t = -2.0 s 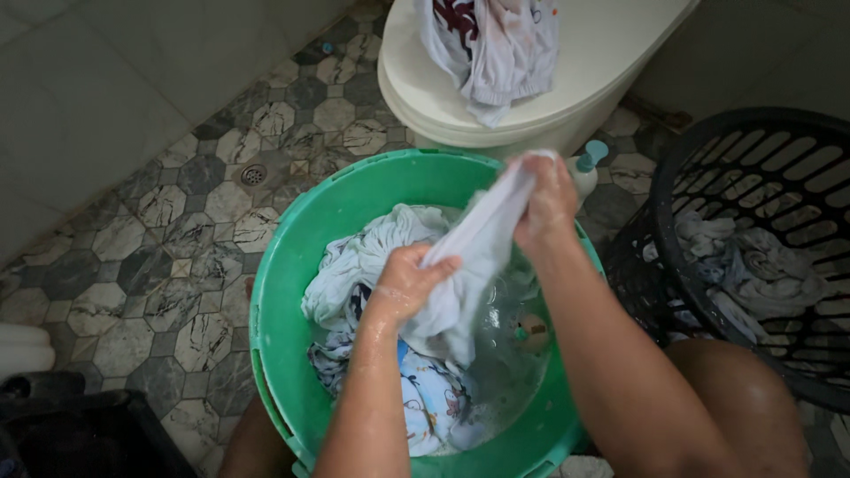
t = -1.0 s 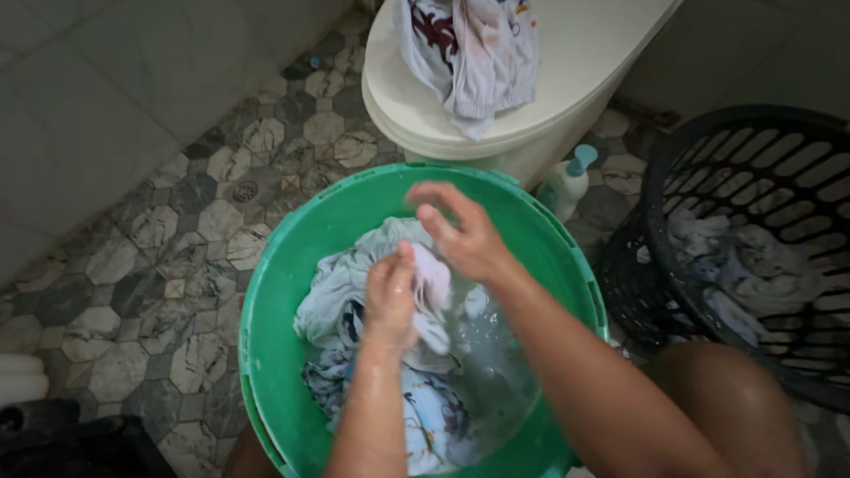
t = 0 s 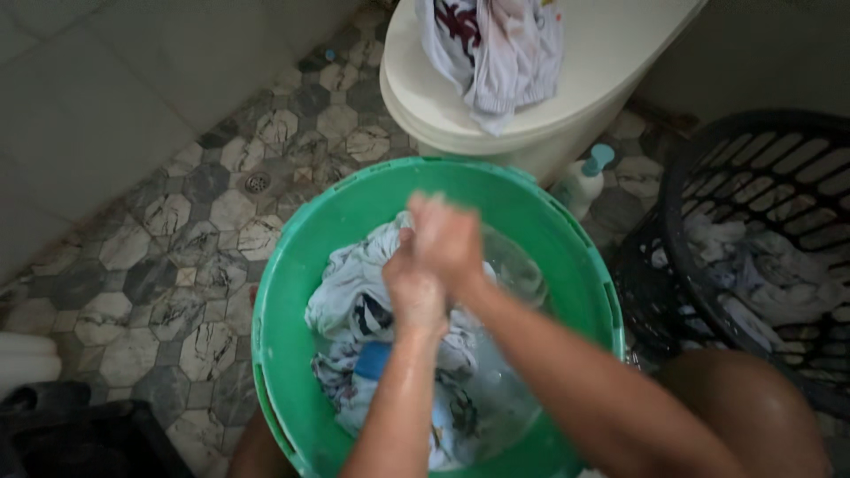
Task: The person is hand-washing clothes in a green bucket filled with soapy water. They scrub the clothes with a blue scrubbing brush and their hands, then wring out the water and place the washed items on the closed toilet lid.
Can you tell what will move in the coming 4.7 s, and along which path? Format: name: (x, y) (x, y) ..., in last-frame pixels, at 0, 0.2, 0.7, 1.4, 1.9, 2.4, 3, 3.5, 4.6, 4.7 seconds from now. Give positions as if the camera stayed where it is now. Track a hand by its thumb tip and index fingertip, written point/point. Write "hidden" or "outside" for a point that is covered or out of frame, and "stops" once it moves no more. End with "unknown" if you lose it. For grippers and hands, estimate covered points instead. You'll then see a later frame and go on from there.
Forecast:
small white garment: (449, 281) (431, 279) (452, 241) (484, 248) (468, 264) (421, 273) (467, 260) (472, 259) (463, 259) (438, 273)
left hand: (409, 232)/(436, 238) (401, 233)/(420, 238) (468, 261)/(449, 223) (454, 267)/(458, 262) (394, 229)/(421, 253) (374, 228)/(400, 236) (409, 237)/(397, 229) (392, 235)/(422, 249) (396, 221)/(417, 222) (400, 225)/(420, 235)
right hand: (420, 192)/(422, 213) (407, 212)/(409, 223) (433, 224)/(434, 220) (525, 154)/(534, 148) (407, 225)/(418, 222) (417, 265)/(421, 249) (424, 206)/(428, 204) (404, 216)/(416, 225) (410, 207)/(412, 222) (414, 207)/(419, 222)

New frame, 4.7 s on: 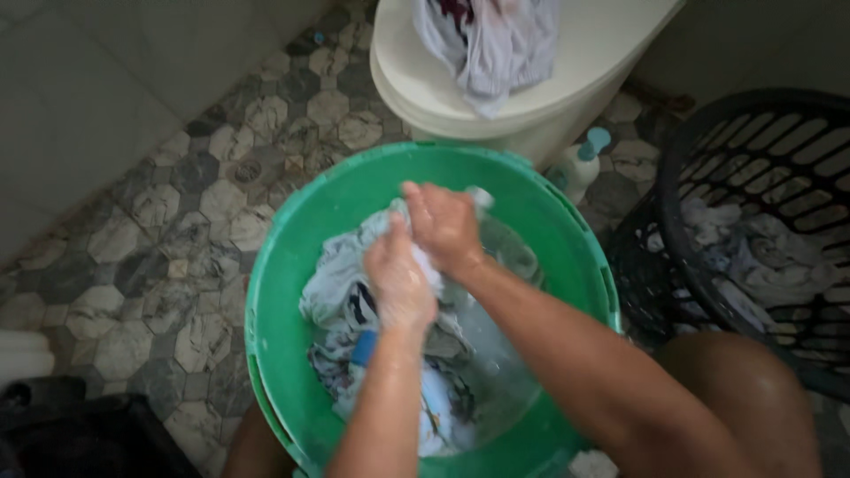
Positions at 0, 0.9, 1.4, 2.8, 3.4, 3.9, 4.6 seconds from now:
small white garment: (429, 268) (475, 240) (433, 251) (453, 251) (421, 258) (441, 239) (471, 246)
left hand: (388, 222)/(409, 231) (443, 259)/(445, 259) (394, 227)/(409, 238) (396, 225)/(412, 224) (394, 226)/(414, 230) (398, 228)/(410, 225) (392, 224)/(417, 242)
right hand: (402, 203)/(408, 217) (517, 159)/(529, 155) (401, 217)/(414, 225) (396, 229)/(401, 233) (427, 245)/(424, 243) (461, 195)/(476, 188) (404, 209)/(414, 219)

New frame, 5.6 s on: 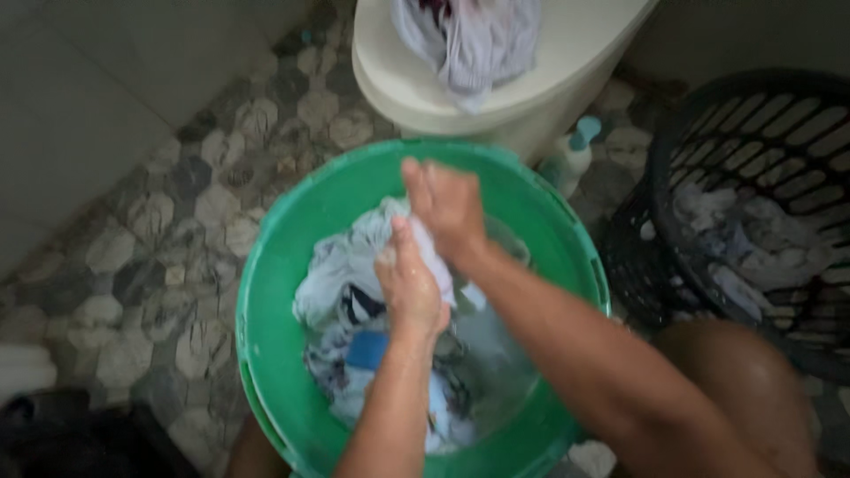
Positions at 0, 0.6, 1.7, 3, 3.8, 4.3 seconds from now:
small white garment: (432, 262) (419, 271) (451, 253) (485, 228) (450, 260) (448, 238)
left hand: (388, 233)/(408, 250) (372, 229)/(400, 238) (373, 220)/(397, 226) (459, 262)/(456, 254) (399, 231)/(416, 228) (444, 262)/(431, 239)
right hand: (409, 188)/(419, 205) (399, 226)/(405, 214) (417, 202)/(421, 210) (530, 163)/(535, 153) (401, 217)/(410, 224) (457, 235)/(449, 220)

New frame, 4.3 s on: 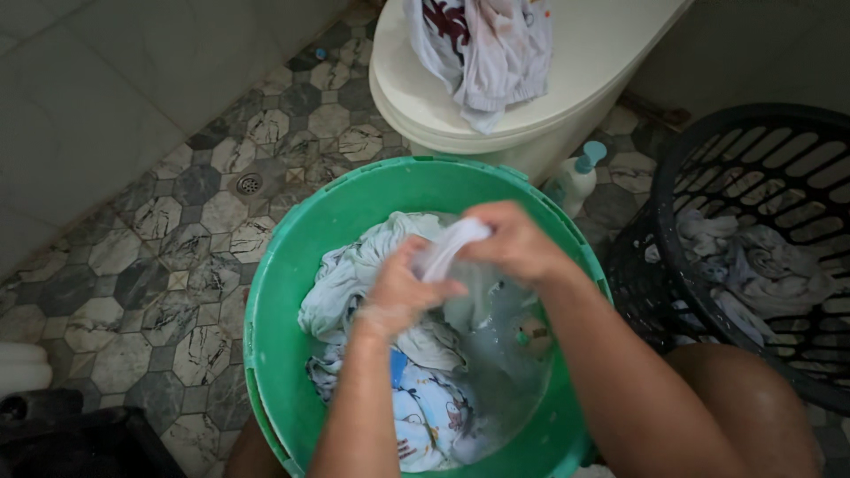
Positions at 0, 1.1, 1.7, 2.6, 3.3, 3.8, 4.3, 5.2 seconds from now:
small white garment: (454, 250) (490, 233) (429, 269) (427, 259) (433, 261) (441, 260) (469, 245) (428, 290)
left hand: (450, 273)/(437, 250) (455, 311)/(447, 294) (389, 250)/(401, 240) (434, 270)/(428, 252) (406, 237)/(425, 253) (390, 233)/(412, 246) (464, 290)/(451, 254) (395, 248)/(417, 242)
right hand: (464, 248)/(456, 232) (540, 160)/(539, 159) (390, 283)/(400, 275) (443, 282)/(441, 269) (422, 201)/(425, 218) (399, 231)/(408, 243) (471, 219)/(470, 203) (411, 224)/(419, 214)

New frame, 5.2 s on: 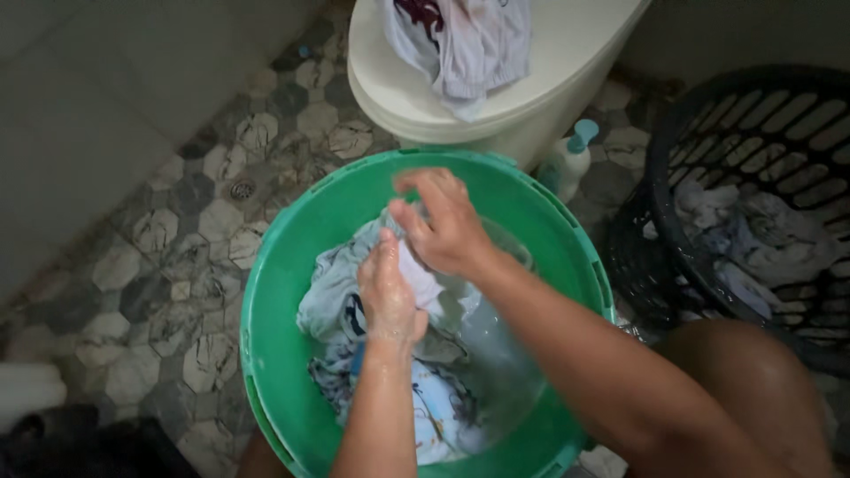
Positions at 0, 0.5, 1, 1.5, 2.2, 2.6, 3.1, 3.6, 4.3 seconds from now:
small white garment: (420, 276) (473, 219) (449, 248) (412, 274) (445, 243) (421, 279) (405, 259) (429, 232) (414, 262)
left hand: (383, 235)/(406, 228) (433, 248)/(434, 245) (383, 226)/(398, 243) (357, 230)/(383, 238) (388, 224)/(404, 231) (384, 230)/(414, 232) (383, 234)/(397, 230) (394, 226)/(420, 231) (386, 229)/(399, 236)
right hand: (395, 210)/(405, 199) (523, 154)/(523, 141) (389, 191)/(399, 205) (401, 241)/(401, 213) (424, 207)/(434, 197) (390, 206)/(396, 221) (412, 261)/(409, 240) (449, 182)/(463, 168) (424, 276)/(427, 255)

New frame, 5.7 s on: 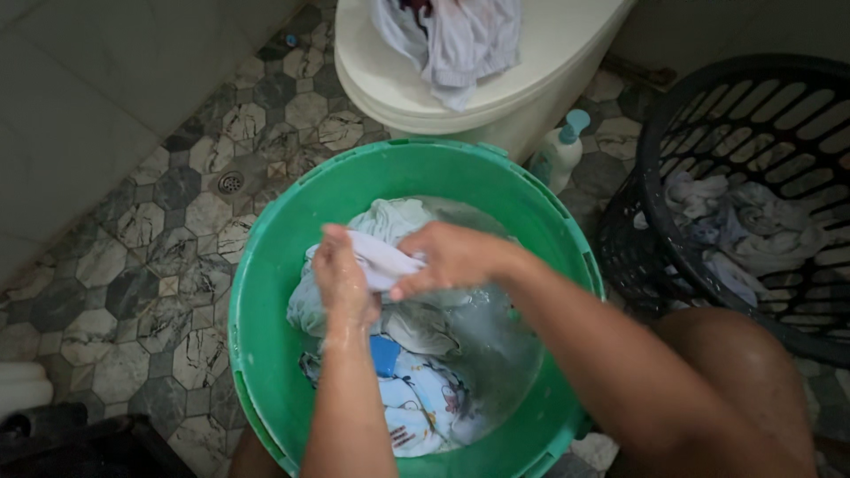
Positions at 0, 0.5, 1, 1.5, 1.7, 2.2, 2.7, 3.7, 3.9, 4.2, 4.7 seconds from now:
small white garment: (385, 263) (442, 249) (433, 283) (456, 227) (484, 227) (450, 254) (422, 259) (411, 256) (422, 246) (419, 254) (415, 247)
left hand: (348, 234)/(372, 231) (400, 239)/(416, 237) (391, 231)/(424, 231) (470, 286)/(460, 272) (461, 261)/(455, 262) (384, 237)/(409, 243) (380, 228)/(407, 233) (395, 234)/(374, 217) (394, 226)/(418, 247) (391, 229)/(419, 231) (412, 269)/(415, 242)
right hand: (399, 270)/(402, 256) (481, 177)/(493, 168) (403, 211)/(407, 198) (465, 193)/(456, 176) (523, 142)/(528, 138) (395, 215)/(399, 213) (408, 229)/(411, 202) (387, 219)/(400, 223) (400, 198)/(412, 215) (395, 223)/(403, 236) (440, 255)/(436, 241)

